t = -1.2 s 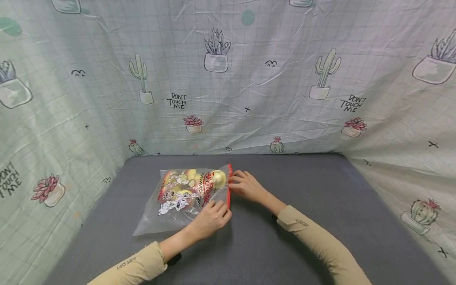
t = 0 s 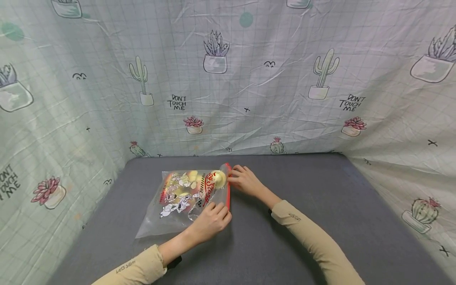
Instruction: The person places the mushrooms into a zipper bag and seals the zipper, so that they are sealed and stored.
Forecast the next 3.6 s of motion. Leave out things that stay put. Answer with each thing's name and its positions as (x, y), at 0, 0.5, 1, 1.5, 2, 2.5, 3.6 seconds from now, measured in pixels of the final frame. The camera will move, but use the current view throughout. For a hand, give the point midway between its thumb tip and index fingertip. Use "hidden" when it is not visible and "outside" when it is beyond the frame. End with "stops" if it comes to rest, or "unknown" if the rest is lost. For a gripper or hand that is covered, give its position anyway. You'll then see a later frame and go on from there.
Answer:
left hand: (225, 215) (226, 216) (227, 216) (226, 216) (227, 217) (229, 220) (233, 221)
right hand: (226, 183) (227, 181) (228, 177) (228, 173) (228, 168) (230, 167) (235, 173)

